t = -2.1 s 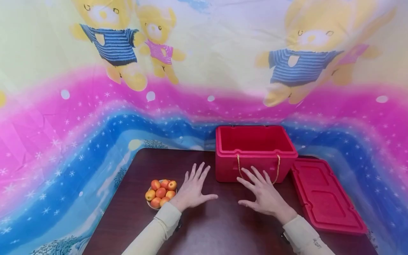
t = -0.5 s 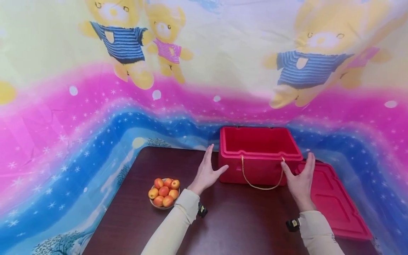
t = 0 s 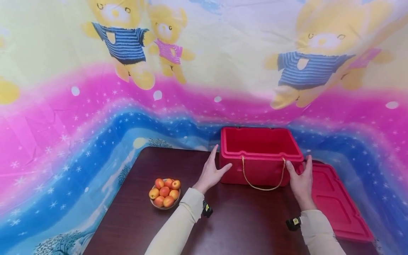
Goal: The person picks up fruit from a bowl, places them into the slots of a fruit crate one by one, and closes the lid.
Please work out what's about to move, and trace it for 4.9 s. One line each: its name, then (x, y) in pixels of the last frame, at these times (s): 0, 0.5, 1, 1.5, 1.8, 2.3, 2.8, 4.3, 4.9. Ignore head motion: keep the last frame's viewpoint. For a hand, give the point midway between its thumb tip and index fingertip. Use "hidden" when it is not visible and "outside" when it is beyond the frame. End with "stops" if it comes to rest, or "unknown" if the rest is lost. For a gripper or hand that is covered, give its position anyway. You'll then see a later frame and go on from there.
red foam crate with rope handles: (260, 154) (260, 155) (260, 154) (260, 155) (260, 157) (258, 161) (256, 166) (249, 179) (247, 182)
left hand: (226, 154) (227, 155) (228, 155) (226, 154) (225, 155) (223, 161) (219, 166) (209, 183) (207, 186)
right hand: (303, 159) (303, 159) (305, 160) (305, 160) (305, 162) (305, 167) (303, 173) (300, 190) (299, 195)

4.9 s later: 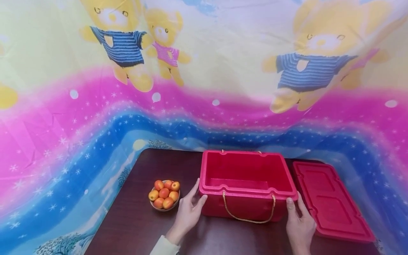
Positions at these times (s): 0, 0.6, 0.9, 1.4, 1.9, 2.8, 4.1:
left hand: (206, 188) (204, 191) (204, 191) (202, 190) (183, 174) (172, 178) (176, 186)
right hand: (298, 196) (298, 200) (298, 201) (303, 202) (313, 173) (296, 166) (289, 168)

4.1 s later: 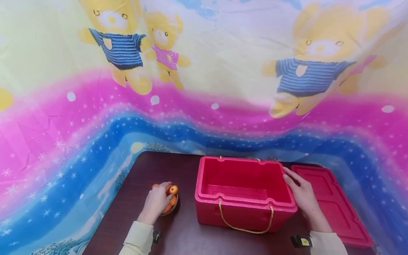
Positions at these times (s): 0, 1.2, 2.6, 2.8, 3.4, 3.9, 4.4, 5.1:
small yellow-orange fruit: (173, 190) (174, 189) (173, 178) (174, 176) (178, 167) (179, 162) (184, 159) (191, 155)
left hand: (174, 190) (178, 189) (177, 178) (177, 176) (181, 167) (183, 162) (188, 158) (196, 155)

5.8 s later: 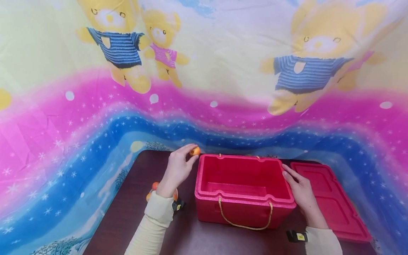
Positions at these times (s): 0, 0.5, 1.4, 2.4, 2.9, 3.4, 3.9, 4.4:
small yellow-orange fruit: (195, 151) (198, 150) (206, 150) (215, 150) (219, 155) (220, 159) (219, 163) hidden
left hand: (200, 151) (203, 151) (211, 151) (221, 151) (225, 157) (226, 160) (225, 164) (224, 165)

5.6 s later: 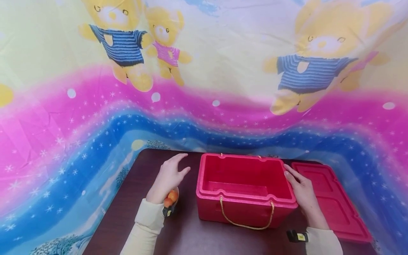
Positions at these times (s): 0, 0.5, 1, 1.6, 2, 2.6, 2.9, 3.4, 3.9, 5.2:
left hand: (191, 161) (181, 172) (177, 182) (175, 187) (174, 186) (173, 185) (172, 187) (172, 190) stops

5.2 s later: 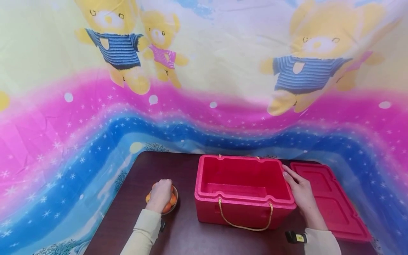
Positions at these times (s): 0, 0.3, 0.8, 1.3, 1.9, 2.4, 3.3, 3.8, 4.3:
small red-orange fruit: hidden hidden hidden (170, 181) (169, 175) (168, 171) (170, 161) (173, 157) (177, 155)
left hand: (171, 193) (171, 193) (172, 192) (172, 182) (170, 176) (171, 171) (174, 161) (178, 158) (181, 156)

